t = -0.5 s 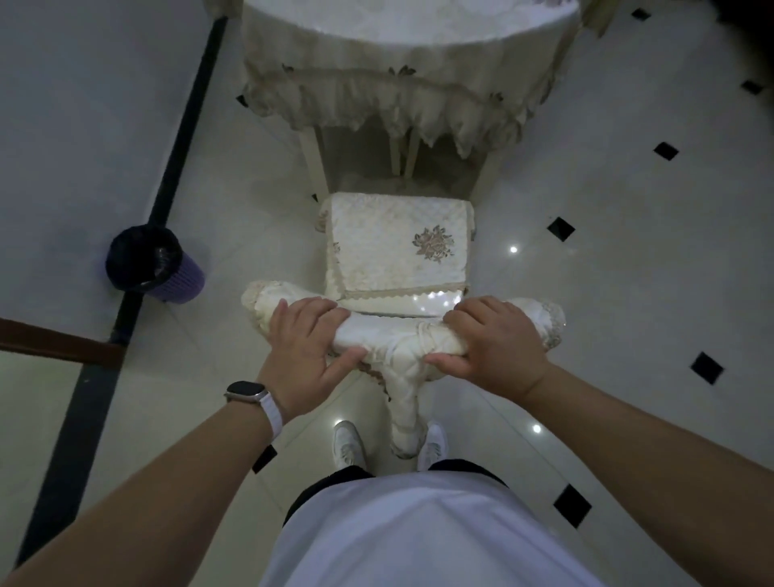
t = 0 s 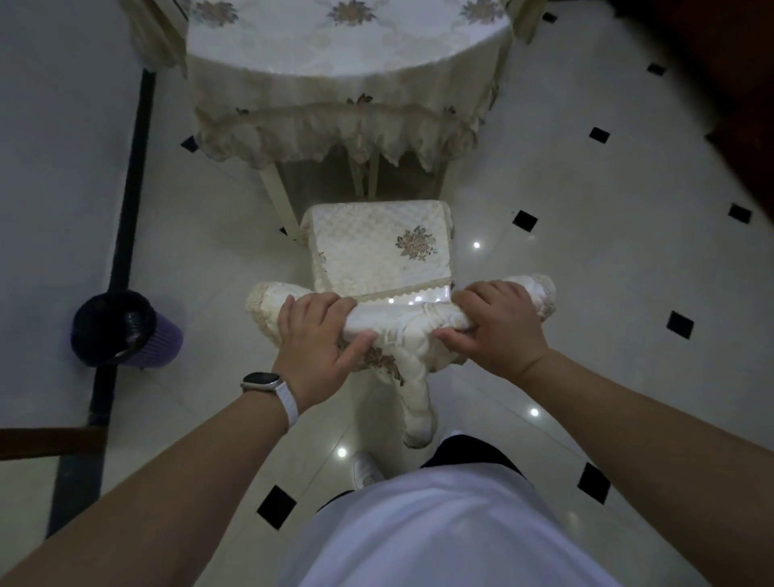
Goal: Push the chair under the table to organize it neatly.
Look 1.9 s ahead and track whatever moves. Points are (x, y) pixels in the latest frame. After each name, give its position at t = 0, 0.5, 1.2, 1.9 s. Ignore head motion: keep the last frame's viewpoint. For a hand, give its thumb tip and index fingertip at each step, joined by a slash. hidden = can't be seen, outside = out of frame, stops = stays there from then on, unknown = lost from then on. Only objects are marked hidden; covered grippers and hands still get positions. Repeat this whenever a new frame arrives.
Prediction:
chair with cream quilted cover: (393, 298) (399, 242) (412, 168) (390, 124)
left hand: (368, 328)/(352, 310) (367, 265)/(350, 256) (376, 170)/(352, 172) (363, 122)/(345, 126)
right hand: (437, 323)/(462, 304) (428, 266)/(451, 253) (427, 174)/(445, 171) (412, 124)/(431, 124)

